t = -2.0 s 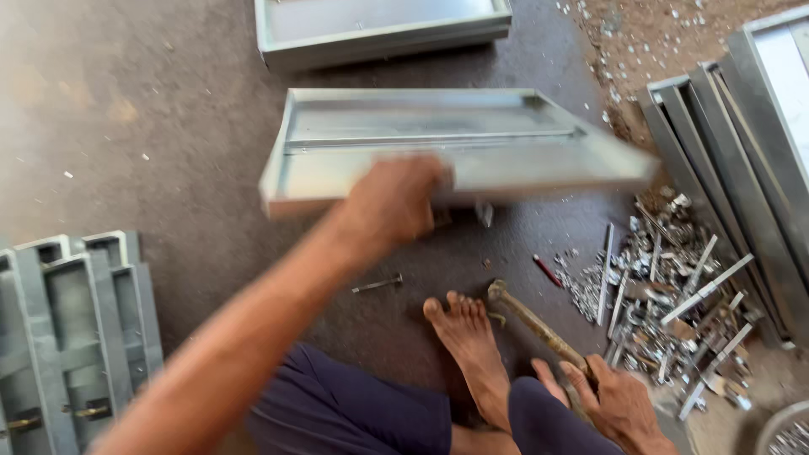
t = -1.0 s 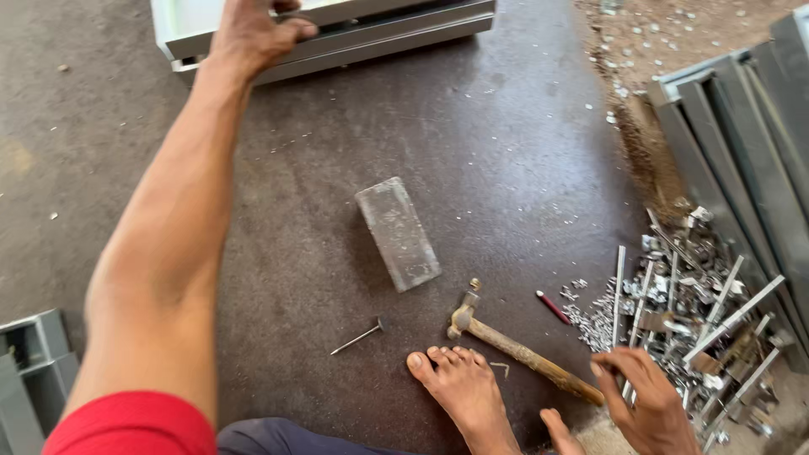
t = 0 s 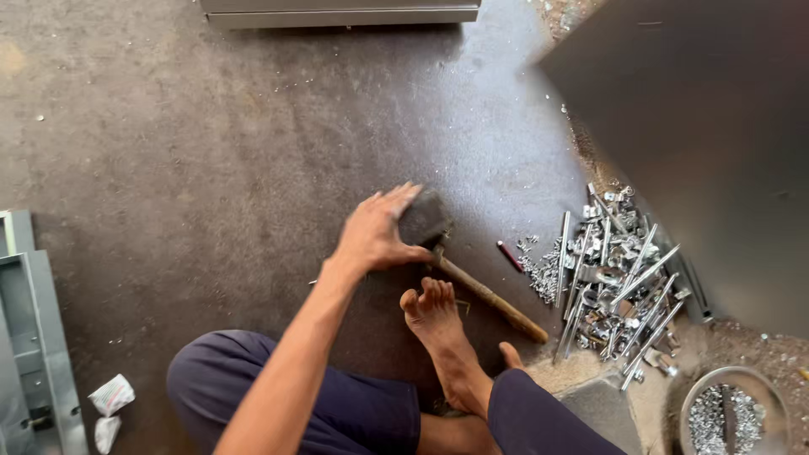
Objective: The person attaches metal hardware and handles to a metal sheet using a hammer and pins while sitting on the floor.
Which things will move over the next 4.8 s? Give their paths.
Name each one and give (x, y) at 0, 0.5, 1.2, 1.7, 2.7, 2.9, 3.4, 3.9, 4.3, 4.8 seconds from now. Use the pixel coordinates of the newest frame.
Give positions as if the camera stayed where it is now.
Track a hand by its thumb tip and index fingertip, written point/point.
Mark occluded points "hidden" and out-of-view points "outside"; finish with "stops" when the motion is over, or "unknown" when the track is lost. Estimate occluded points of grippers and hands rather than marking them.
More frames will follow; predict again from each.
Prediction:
flat metal sheet panel with dimples: (708, 139) (401, 157) (408, 197) (394, 174) (402, 165) stops
wooden-handled hammer: (485, 293) (485, 293) (485, 293) (485, 293) (485, 293) (485, 293) (485, 293) (501, 311) (558, 310) (541, 309)
rectangular iron block: (422, 217) (417, 248) hidden hidden hidden hidden hidden hidden hidden hidden
left hand: (435, 256)/(424, 175) (339, 198)/(344, 203) (358, 258)/(351, 246) (361, 261)/(368, 260) (555, 279)/(545, 295) (533, 272)/(527, 278) (509, 255)/(510, 233) (496, 256)/(501, 242) (515, 268)/(507, 258) (505, 262)/(498, 258)
right hand: (385, 293)/(387, 279) (426, 351)/(430, 312) (515, 252)/(498, 248) (502, 230)/(503, 238) (594, 199)/(599, 204) (604, 187)/(605, 182) (526, 259)/(531, 264) (548, 339)/(553, 342) (593, 354)/(581, 364) (566, 342)/(558, 349)

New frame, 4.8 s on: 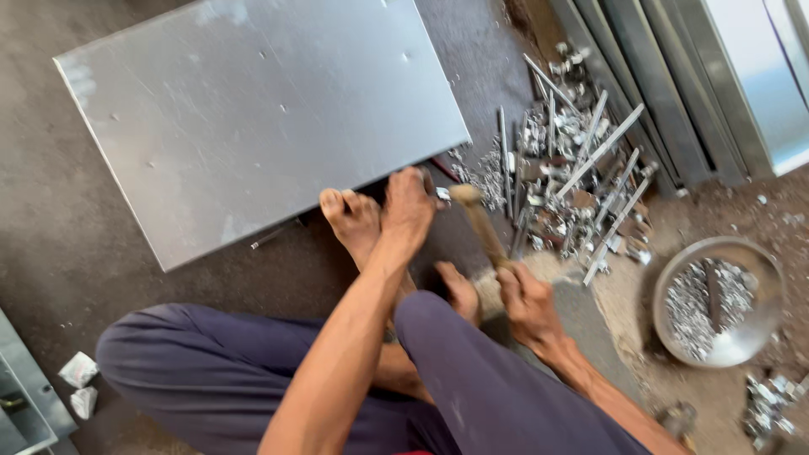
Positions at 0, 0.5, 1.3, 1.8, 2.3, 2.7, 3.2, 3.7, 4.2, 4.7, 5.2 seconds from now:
wooden-handled hammer: (488, 236) (514, 297) stops
steel latch bolt with handle: hidden hidden hidden hidden (593, 130) (367, 146) (382, 156) (359, 240) (339, 228) (294, 174) (298, 191)
small steel saddle bracket: hidden hidden hidden (278, 173) (283, 190) (256, 187) (272, 194) (334, 261) (314, 245) (265, 189) (290, 210)
small steel saddle bracket: hidden hidden hidden (231, 167) (231, 167) (231, 167) (231, 167) (253, 171) (319, 185) (286, 129) (266, 161)
left hand: (432, 197)/(424, 194) (487, 215)/(490, 220) (441, 212)/(438, 208) (217, 148)/(206, 132) (289, 196)/(287, 181) (281, 199)/(268, 189) (298, 207)/(283, 199) (257, 164)/(255, 157) (276, 170)/(269, 159) (294, 228)/(302, 211) (293, 219)/(286, 206)
right hand: (498, 274)/(495, 281) (564, 246)/(582, 235) (591, 201)/(596, 186) (585, 192)/(615, 160) (583, 135)/(577, 161) (372, 178)/(368, 186) (391, 190)/(385, 189) (388, 222)/(384, 246) (370, 218)/(372, 244) (319, 179)/(308, 175) (325, 195)/(308, 176)

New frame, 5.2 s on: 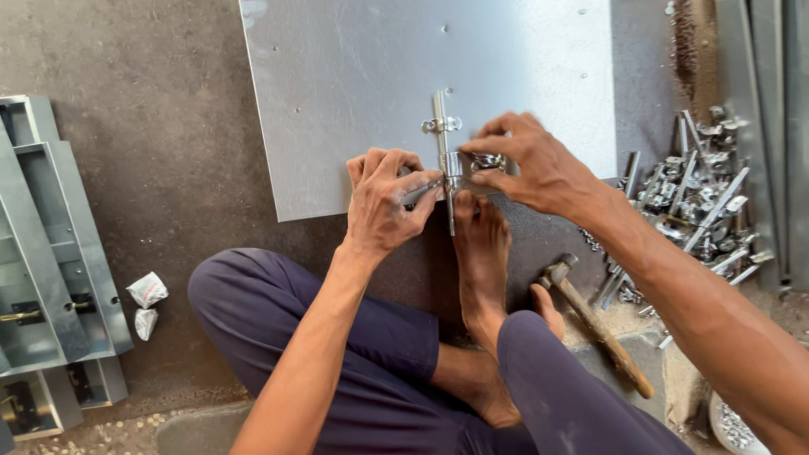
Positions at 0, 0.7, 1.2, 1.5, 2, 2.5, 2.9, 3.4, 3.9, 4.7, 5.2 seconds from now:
short red pencil: (575, 197) (575, 197) (575, 197) (577, 206) (476, 198) (496, 175) (492, 178) (470, 182) (469, 184) (465, 175) (459, 97)
small steel saddle bracket: (441, 124) (448, 102) (438, 101) (438, 97) (436, 98) stops
left hand: (436, 190)/(436, 175) (448, 104)/(433, 89) (454, 180)/(433, 82) (450, 173)/(433, 83) (448, 174)/(434, 85) (446, 177)/(432, 89) (450, 176)/(435, 90) (452, 176)/(435, 89) (451, 176)/(434, 90) stops
right hand: (475, 177)/(463, 151) (486, 175)/(465, 154) (586, 214)/(590, 200) (577, 212)/(582, 198) (453, 196)/(469, 172) (482, 177)/(483, 157) (486, 180)/(485, 169) (465, 190)/(465, 174) (464, 191)/(464, 175) (454, 170)/(453, 161) (453, 99)/(452, 92)

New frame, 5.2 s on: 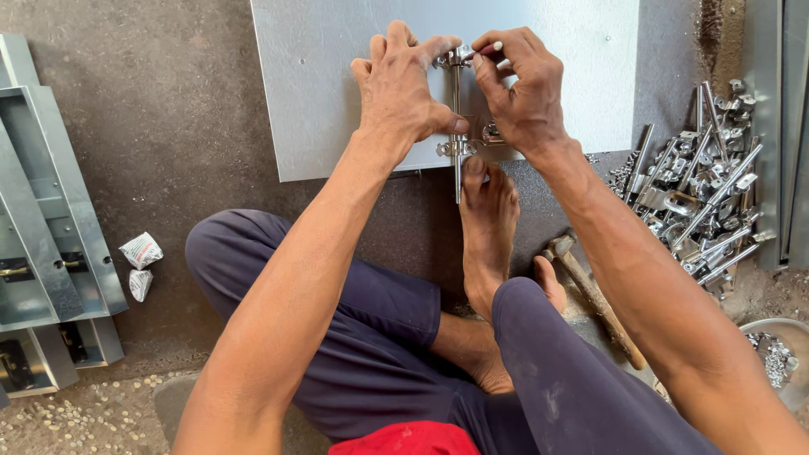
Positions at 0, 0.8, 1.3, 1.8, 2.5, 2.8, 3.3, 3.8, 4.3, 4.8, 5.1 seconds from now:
flat metal sheet panel with dimples: (446, 63) (446, 63) (446, 63) (446, 63) (446, 63) (446, 63) (446, 63) (446, 63) (446, 63) (481, 57) (466, 59)
short red pencil: (483, 52) (456, 64) (504, 61) (525, 143) (524, 145) (517, 144) (515, 126) (544, 207) (535, 204) (526, 202) (526, 202)
steel latch bolt with handle: (459, 126) (460, 129) (458, 129) (460, 129) (441, 130) (441, 131) (441, 129) (444, 124) (389, 204) (413, 214) (413, 214)
small steel saddle bracket: (455, 149) (456, 152) (453, 151) (451, 150) hidden hidden hidden hidden hidden (406, 231) (406, 231)
small steel saddle bracket: (454, 57) (449, 62) (452, 61) (453, 58) (434, 58) (434, 57) (436, 57) (465, 65) (445, 134) (428, 191) (428, 191)
small steel latch staple: hidden hidden hidden hidden (497, 131) (497, 131) (496, 133) (500, 131) (539, 186) (567, 182) (567, 182)
left hand: (460, 139)/(455, 47) (462, 133)/(450, 50) (462, 139)/(453, 49) (459, 133)/(442, 36) (490, 150)/(490, 120) (489, 148)/(488, 120) (483, 144)/(488, 118) (454, 106)/(449, 52) (410, 230)/(411, 197) (336, 119)/(357, 135) (370, 163)/(382, 164)
right hand: (478, 53)/(477, 46) (454, 72)/(450, 56) (496, 62)/(495, 56) (535, 128)/(517, 142) (522, 147)/(522, 133) (509, 149)/(511, 135) (509, 126)/(509, 118) (539, 214)/(549, 200) (539, 196)/(545, 186) (682, 108)/(670, 132) (620, 139)/(613, 148)

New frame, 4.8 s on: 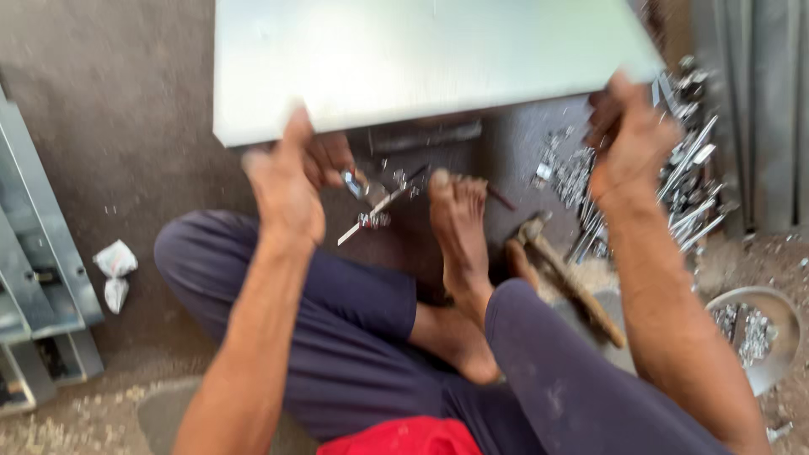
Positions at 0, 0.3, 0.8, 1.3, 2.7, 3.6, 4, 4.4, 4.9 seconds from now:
wooden-handled hammer: (569, 281) (569, 281) (569, 281) (569, 271) (593, 158) (566, 137) (606, 151) (698, 117) (602, 141)
flat-headed metal punch: hidden hidden hidden (347, 209) (440, 102) (481, 91) (500, 47) (526, 63) (530, 58)
left hand: (296, 114)/(320, 131) (338, 159)/(352, 162) (354, 217)/(353, 175) (346, 222)/(350, 205) (434, 119)/(435, 103) (454, 112)/(464, 98) (470, 79)/(477, 49) (490, 95)/(495, 83) (482, 90)/(496, 67)
right hand: (624, 84)/(617, 108) (579, 123)/(574, 132) (577, 209)/(583, 201) (582, 297)/(593, 294) (583, 250)/(580, 220) (577, 232)/(578, 210) (578, 240)/(574, 225) (628, 235)/(620, 223) (576, 230)/(571, 234)

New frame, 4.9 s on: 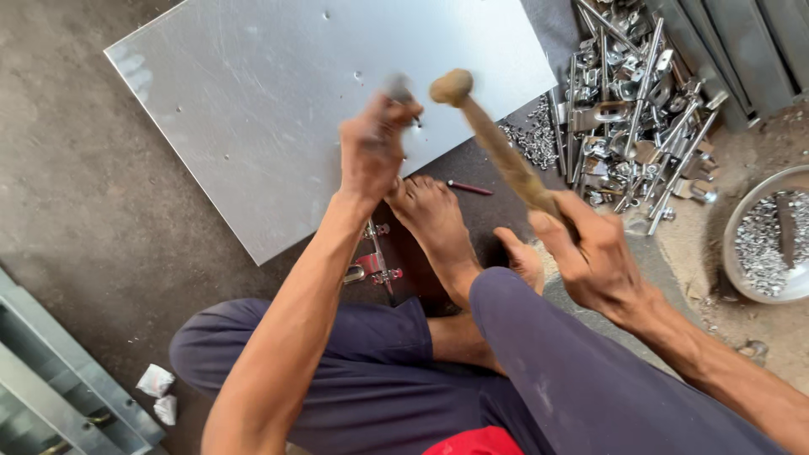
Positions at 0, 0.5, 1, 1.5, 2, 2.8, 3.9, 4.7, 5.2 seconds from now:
flat metal sheet panel with dimples: (335, 88) (335, 88) (335, 88) (329, 97) (332, 108) (332, 108) (332, 108) (352, 109) (305, 93)
wooden-handled hammer: (508, 162) (574, 145) (517, 174) (558, 14) (405, 151) (450, 103) (464, 114) (546, 204) (584, 245)
flat-headed metal punch: (404, 101) (419, 117) (429, 117) (214, 213) (270, 95) (324, 101) (353, 88) (409, 293) (409, 293)
left hand: (403, 109)/(404, 83) (420, 124)/(422, 108) (427, 124)/(431, 108) (220, 192)/(216, 182) (279, 96)/(277, 89) (322, 106)/(318, 98) (344, 93)/(343, 83) (320, 260)/(326, 240) (406, 325)/(392, 272)
right hand: (546, 220)/(548, 219) (598, 236)/(584, 222) (559, 221)/(562, 225) (518, 84)/(555, 65) (442, 189)/(440, 179) (495, 187)/(472, 171) (494, 179)/(492, 188) (488, 158)/(477, 137) (536, 108)/(536, 95)

